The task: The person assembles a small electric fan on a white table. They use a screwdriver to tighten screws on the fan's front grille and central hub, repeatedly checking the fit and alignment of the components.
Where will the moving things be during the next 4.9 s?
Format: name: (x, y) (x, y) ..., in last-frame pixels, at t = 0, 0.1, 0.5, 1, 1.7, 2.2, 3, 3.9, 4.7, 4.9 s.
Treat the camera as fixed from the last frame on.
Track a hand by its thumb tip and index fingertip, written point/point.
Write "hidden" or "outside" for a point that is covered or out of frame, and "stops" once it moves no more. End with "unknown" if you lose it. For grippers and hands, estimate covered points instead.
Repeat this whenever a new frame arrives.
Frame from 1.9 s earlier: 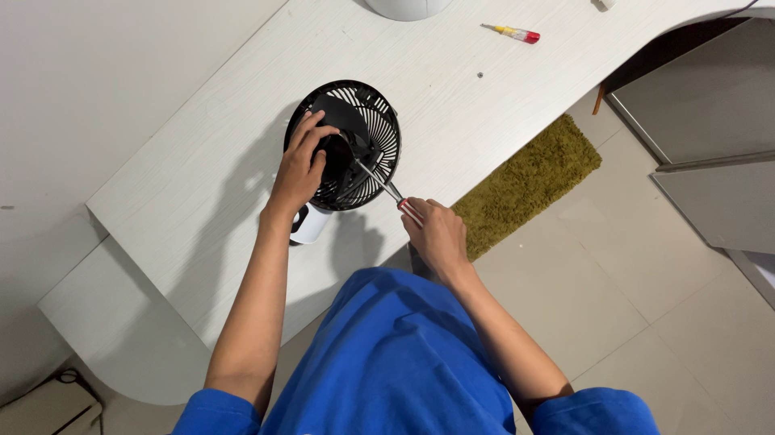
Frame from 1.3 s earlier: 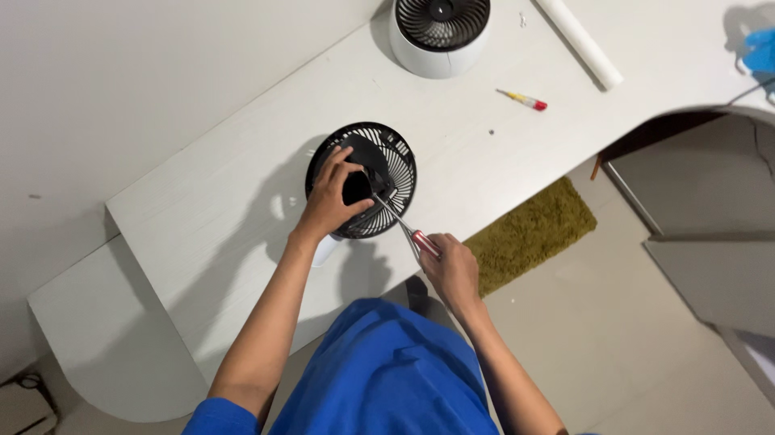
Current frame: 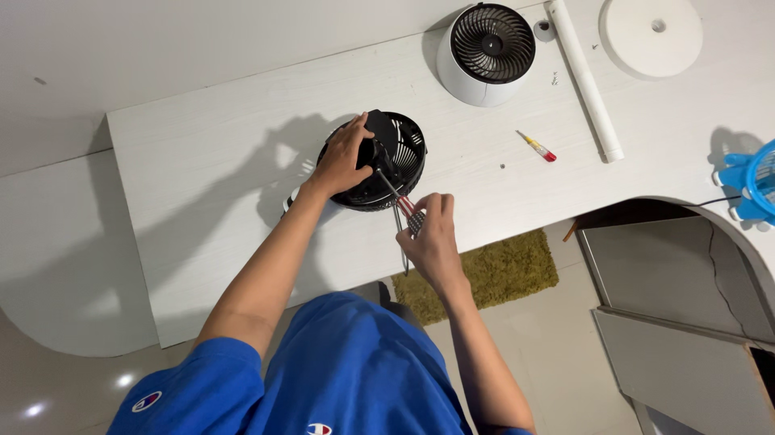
red-and-white-handled screwdriver: (402, 199) (401, 198) (401, 185) (399, 181) (395, 191) (393, 186) (399, 188) stops
left hand: (367, 166)/(370, 133) (366, 165)/(369, 127) (366, 167)/(362, 114) (366, 171)/(369, 136) stops
right hand: (410, 230)/(419, 210) (411, 223)/(418, 203) (404, 199)/(421, 181) (408, 198)/(426, 189) (399, 219)/(418, 197) (396, 207)/(410, 188) (405, 216)/(419, 196) (409, 213)/(421, 192) (408, 208)/(415, 189) (403, 205)/(411, 187)

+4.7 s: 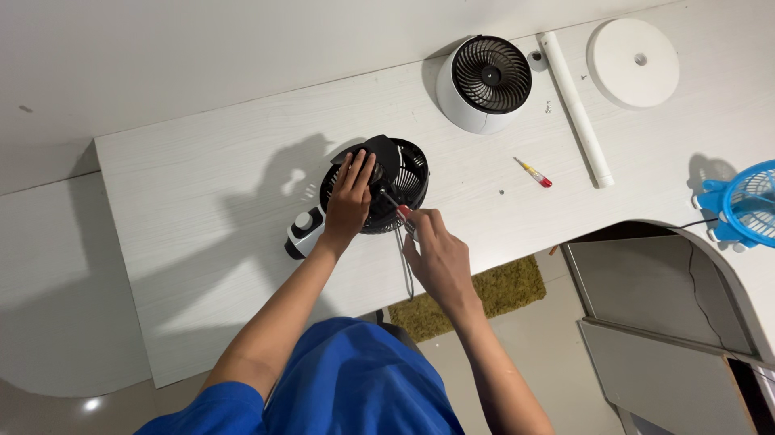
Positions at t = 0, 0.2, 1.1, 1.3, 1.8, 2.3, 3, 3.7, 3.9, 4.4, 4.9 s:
red-and-white-handled screwdriver: (401, 209) (401, 209) (398, 211) (403, 213) (400, 217) (400, 218) (408, 221) stops
right hand: (408, 234)/(415, 215) (404, 231)/(411, 213) (404, 239)/(404, 215) (407, 233)/(415, 218) (402, 243)/(420, 238) (403, 246)/(422, 247) (420, 240)/(438, 242) (419, 250)/(433, 267) (419, 253)/(435, 252) (416, 249)/(432, 264) (407, 256)/(426, 262)

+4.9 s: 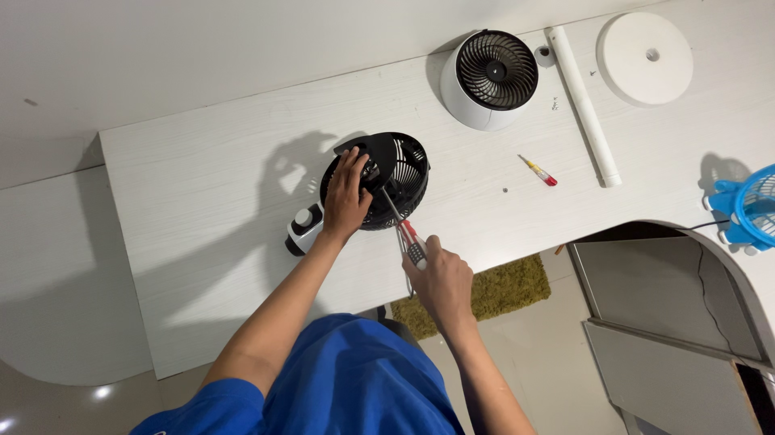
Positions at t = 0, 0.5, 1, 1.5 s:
right hand: (406, 254)/(425, 260) (409, 249)/(430, 242) (408, 244)/(426, 257) (417, 245)/(430, 248)

